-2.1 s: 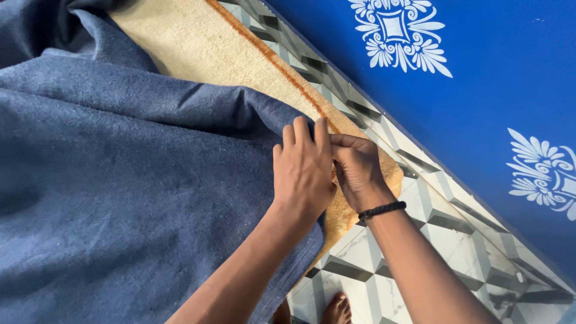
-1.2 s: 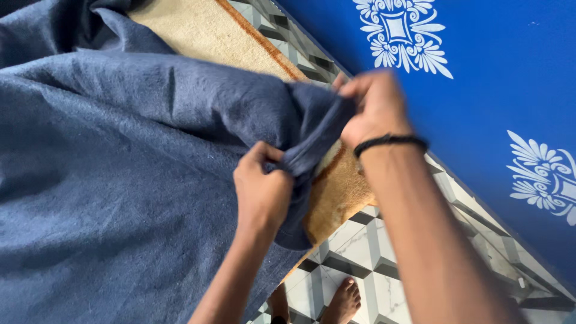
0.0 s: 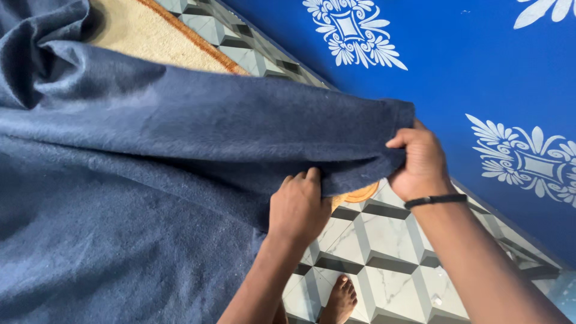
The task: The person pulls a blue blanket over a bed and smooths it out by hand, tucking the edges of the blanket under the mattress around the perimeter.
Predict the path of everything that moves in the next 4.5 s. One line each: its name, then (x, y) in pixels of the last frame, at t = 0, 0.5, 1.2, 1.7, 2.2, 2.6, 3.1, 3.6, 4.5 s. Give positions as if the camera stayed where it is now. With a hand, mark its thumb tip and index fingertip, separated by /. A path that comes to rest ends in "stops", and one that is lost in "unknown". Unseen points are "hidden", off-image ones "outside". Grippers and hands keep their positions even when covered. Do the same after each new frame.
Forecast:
blue blanket: (148, 171) (187, 167) (196, 163) (196, 163) (196, 162) (208, 157) (180, 173) (170, 187) (143, 224)
left hand: (325, 196)/(314, 177) (377, 163)/(357, 112) (354, 175)/(380, 136) (361, 187)/(387, 156) (355, 199)/(353, 182) (356, 200)/(353, 185) (347, 215)/(359, 171) (315, 218)/(305, 213) (300, 239)/(290, 209)
right hand: (389, 142)/(387, 111) (376, 144)/(367, 130) (375, 112)/(368, 107) (406, 138)/(400, 120) (398, 172)/(389, 154) (404, 136)/(378, 143) (412, 143)/(415, 145) (391, 153)/(374, 156) (321, 200)/(321, 208)

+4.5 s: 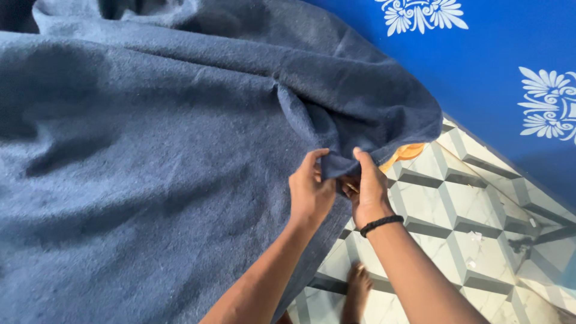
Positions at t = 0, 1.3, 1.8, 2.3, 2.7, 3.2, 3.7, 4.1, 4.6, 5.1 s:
blue blanket: (180, 144) (122, 182) (119, 205) (94, 266) outside outside outside outside outside outside
left hand: (332, 182)/(326, 152) (252, 246)/(232, 184) (210, 257)/(201, 214) outside outside outside outside outside outside outside
right hand: (356, 149)/(353, 159) (290, 179)/(309, 163) (279, 188)/(320, 179) (241, 230)/(279, 197) outside/(150, 296) outside outside outside outside outside

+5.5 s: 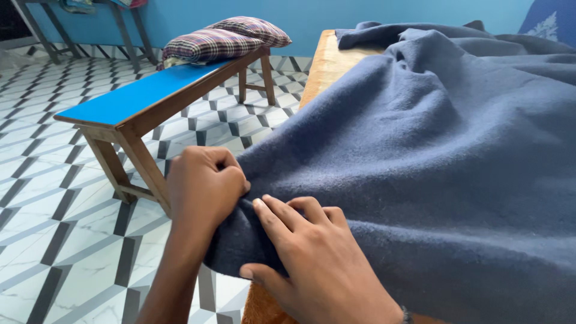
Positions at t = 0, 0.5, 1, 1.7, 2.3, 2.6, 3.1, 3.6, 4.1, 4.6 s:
blue blanket: (432, 162) (413, 166) (416, 165) (421, 169) (415, 154) (417, 145) (393, 151) (423, 155) (435, 160) (458, 158)
left hand: (237, 178)/(241, 178) (355, 197)/(343, 186) (374, 193)/(367, 176) (393, 190)/(382, 188) (403, 166)/(389, 149) (362, 155)/(360, 142) (356, 176)/(325, 152) (366, 174)/(349, 176) (384, 174)/(366, 181) (472, 254)/(447, 206)
right hand: (243, 273)/(262, 201) (369, 232)/(370, 207) (411, 225)/(415, 202) (434, 202)/(439, 184) (468, 192)/(452, 164) (456, 194)/(439, 163) (424, 201)/(423, 181) (464, 231)/(462, 203) (486, 236)/(473, 209) (453, 307)/(471, 222)

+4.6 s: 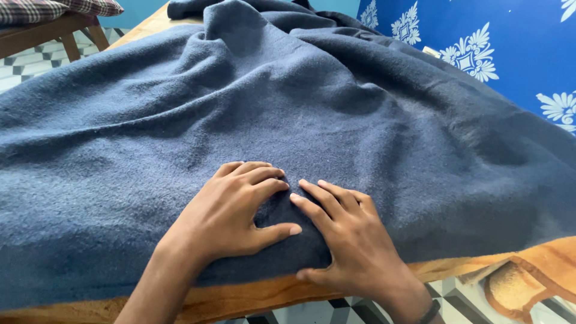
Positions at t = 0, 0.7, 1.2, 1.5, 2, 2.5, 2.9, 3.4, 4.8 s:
blue blanket: (275, 135) (300, 138) (286, 137) (289, 140) (279, 146) (282, 141) (280, 129) (285, 131) (252, 139)
left hand: (295, 226)/(277, 183) (291, 223)/(283, 179) (315, 274)/(333, 200) (321, 241)/(330, 204) (299, 278)/(320, 232) (226, 233)/(240, 196) (199, 221)/(208, 200) (208, 193)/(202, 188) (179, 175)/(170, 147)
right hand: (290, 280)/(293, 195) (311, 267)/(294, 204) (339, 243)/(326, 204) (338, 229)/(337, 219) (312, 255)/(332, 240) (303, 238)/(284, 189) (264, 224)/(259, 209) (230, 210)/(257, 203) (201, 219)/(253, 213)

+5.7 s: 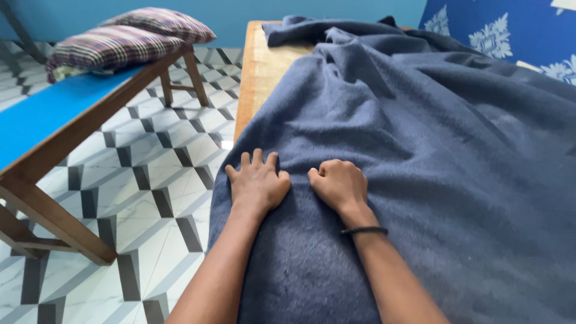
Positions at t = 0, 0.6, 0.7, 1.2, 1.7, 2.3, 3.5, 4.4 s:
blue blanket: (392, 162) (403, 167) (396, 169) (366, 154) (365, 165) (377, 173) (342, 158) (340, 161)
left hand: (280, 174)/(271, 152) (298, 176)/(288, 147) (301, 173)/(302, 141) (295, 169)/(302, 162) (302, 182)/(312, 163) (312, 185)/(319, 164) (303, 196)/(314, 180) (295, 193)/(300, 186)
right hand: (310, 171)/(320, 178) (304, 180)/(324, 157) (306, 179)/(325, 155) (308, 194)/(322, 168) (316, 204)/(331, 183) (326, 206)/(340, 192) (294, 225)/(307, 211) (310, 234)/(334, 234)

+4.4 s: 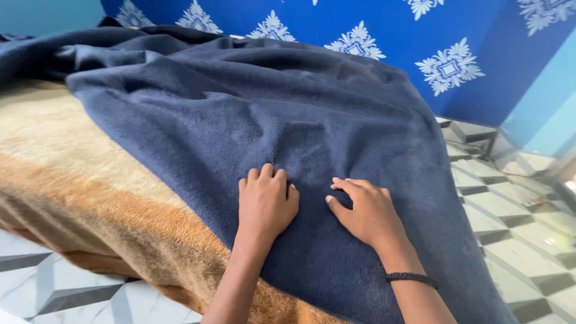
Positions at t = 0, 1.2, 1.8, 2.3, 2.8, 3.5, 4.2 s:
blue blanket: (301, 135) (310, 152) (315, 156) (316, 156) (309, 156) (309, 164) (298, 169)
left hand: (291, 186)/(284, 181) (274, 211)/(214, 202) (251, 218)/(253, 227) (253, 210)/(244, 204) (188, 181)/(213, 173) (207, 192)/(212, 183) (179, 193)/(193, 194)
right hand: (330, 199)/(335, 186) (344, 232)/(351, 228) (321, 253)/(321, 263) (338, 255)/(343, 268) (343, 280)/(354, 285) (350, 289)/(364, 297) (341, 295)/(348, 303)

